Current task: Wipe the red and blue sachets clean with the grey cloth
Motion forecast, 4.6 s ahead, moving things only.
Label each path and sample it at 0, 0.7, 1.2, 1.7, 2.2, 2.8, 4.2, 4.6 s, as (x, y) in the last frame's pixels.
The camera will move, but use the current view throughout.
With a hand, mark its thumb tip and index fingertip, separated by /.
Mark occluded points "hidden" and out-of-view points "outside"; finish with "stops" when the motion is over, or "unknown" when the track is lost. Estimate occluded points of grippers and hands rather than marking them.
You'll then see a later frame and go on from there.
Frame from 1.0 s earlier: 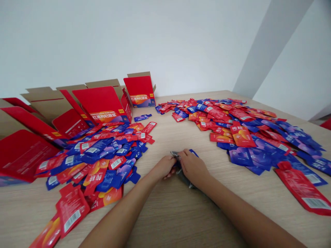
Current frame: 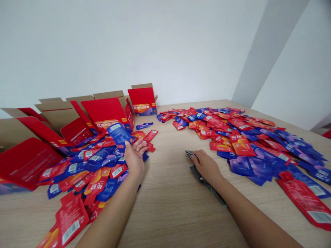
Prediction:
grey cloth: (201, 178) (194, 176) (191, 170) (199, 168) (198, 180) (185, 183) (183, 174) (182, 168)
blue sachet: (144, 126) (144, 126) (144, 123) (179, 138) (182, 175) (196, 164) (193, 160) (198, 160)
left hand: (133, 143)/(140, 142) (170, 131)/(164, 127) (158, 124)/(150, 123) (188, 155)/(187, 146) (180, 182)/(176, 167) (180, 170)/(180, 163) (176, 173)/(181, 172) (180, 170)/(183, 176)
right hand: (193, 156)/(192, 156) (190, 157)/(188, 157) (188, 157)/(185, 156) (197, 149)/(194, 150) (189, 158)/(186, 156) (181, 166)/(175, 161) (183, 166)/(178, 161) (182, 169)/(175, 163)

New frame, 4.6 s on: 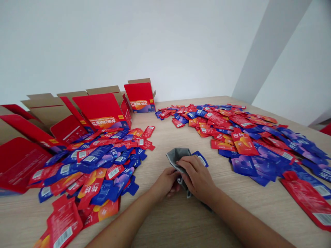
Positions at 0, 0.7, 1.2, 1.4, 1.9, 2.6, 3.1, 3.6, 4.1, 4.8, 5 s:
grey cloth: (181, 169) (192, 178) (199, 179) (183, 186) (183, 189) (203, 174) (209, 186) (207, 186) (193, 184) (188, 194) (205, 192)
blue sachet: (199, 160) (179, 165) (180, 165) (189, 162) (190, 163) (182, 162) (183, 167) (182, 169) (179, 169) stops
left hand: (179, 170)/(182, 176) (174, 169)/(176, 172) (175, 169)/(176, 174) (174, 172)/(176, 176) (174, 172)/(177, 176) (171, 170)/(176, 164) (174, 171)/(171, 164) (172, 170)/(173, 164) (174, 167)/(177, 174) (175, 169)/(177, 173) (174, 167)/(175, 173)
right hand: (182, 170)/(174, 163) (187, 161)/(182, 155) (193, 156)/(191, 153) (180, 167)/(176, 164) (179, 168)/(177, 167) (200, 150)/(197, 148) (196, 156)/(195, 155) (193, 158)/(193, 157) (187, 162)/(182, 157) (181, 168)/(177, 165) (192, 160)/(189, 159)

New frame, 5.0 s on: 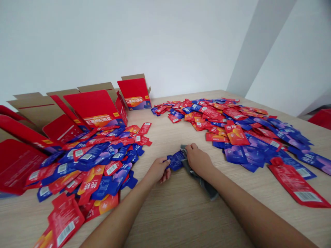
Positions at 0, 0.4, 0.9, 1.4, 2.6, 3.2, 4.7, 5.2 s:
grey cloth: (202, 181) (202, 166) (205, 179) (199, 180) (193, 174) (193, 172) (195, 167) (191, 200)
blue sachet: (176, 161) (178, 153) (177, 158) (177, 165) hidden hidden hidden hidden
red sachet: (174, 118) (174, 118) (174, 118) (174, 118) (174, 118) (174, 117) (179, 150) hidden
left hand: (172, 160)/(172, 165) (169, 162)/(173, 154) (171, 162)/(167, 157) (174, 165)/(170, 158) (179, 133)/(174, 126) (173, 122)/(174, 120) (167, 165)/(171, 155) (174, 176)/(174, 160)
right hand: (188, 153)/(186, 151) (198, 140)/(196, 140) (190, 151)/(188, 150) (186, 153)/(185, 152) (185, 149)/(183, 148) (185, 147)/(182, 147) (192, 142)/(190, 141) (178, 168)/(173, 163)

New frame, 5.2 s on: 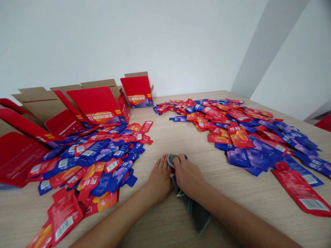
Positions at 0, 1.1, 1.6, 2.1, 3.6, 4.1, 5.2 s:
grey cloth: (190, 202) (192, 190) (187, 185) (186, 198) (175, 177) (158, 164) (169, 178)
red sachet: hidden (175, 165) (167, 161) (173, 164) hidden (173, 159) (200, 149)
left hand: (174, 177)/(174, 161) (175, 172)/(171, 166) (164, 158)/(166, 163) (168, 163)/(167, 168) (173, 164)/(168, 153) (156, 152)/(152, 150) (155, 149)/(162, 153)
right hand: (178, 169)/(173, 163) (183, 162)/(179, 159) (178, 162)/(174, 157) (177, 168)/(172, 163) (181, 155)/(174, 151) (170, 189)/(160, 171) (187, 143)/(177, 148)

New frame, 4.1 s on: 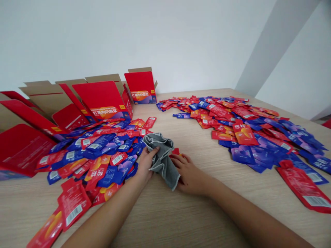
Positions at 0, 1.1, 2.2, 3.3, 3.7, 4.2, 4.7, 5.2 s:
grey cloth: (162, 158) (173, 172) (181, 161) (183, 171) (193, 156) (183, 163) (177, 164) (182, 165)
red sachet: (177, 154) (205, 145) hidden (181, 159) (174, 152) (197, 148) (176, 150) (177, 152)
left hand: (160, 147)/(156, 145) (160, 143)/(166, 148) (153, 139)/(154, 136) (175, 166)/(171, 151) (175, 167)/(171, 152) (178, 167)/(172, 152) (178, 167)/(171, 153) (176, 171)/(172, 155)
right hand: (174, 183)/(164, 166) (192, 139)/(182, 143) (202, 136)/(199, 138) (189, 149)/(185, 142) (176, 160)/(172, 149) (194, 152)/(193, 143) (175, 146)/(171, 137) (176, 152)/(173, 145)

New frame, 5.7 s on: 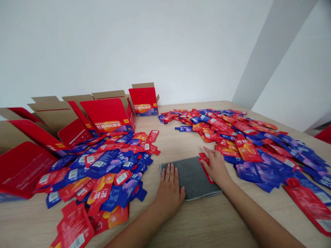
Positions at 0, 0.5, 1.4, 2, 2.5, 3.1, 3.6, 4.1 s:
red sachet: (207, 167) (184, 169) (182, 171) (188, 175) (178, 155) (176, 153) (93, 166) (93, 166)
left hand: (184, 187)/(178, 169) (191, 194)/(178, 170) (192, 193)/(179, 168) (191, 193)/(178, 170) (192, 195)/(179, 170) (192, 194)/(179, 170) (193, 193)/(179, 169) (192, 190)/(180, 167)
right hand: (204, 159)/(204, 148) (185, 172)/(180, 162) (186, 154)/(180, 149) (192, 167)/(187, 154) (178, 160)/(175, 150) (169, 146)/(169, 144) (179, 133)/(178, 127) (183, 131)/(183, 130)

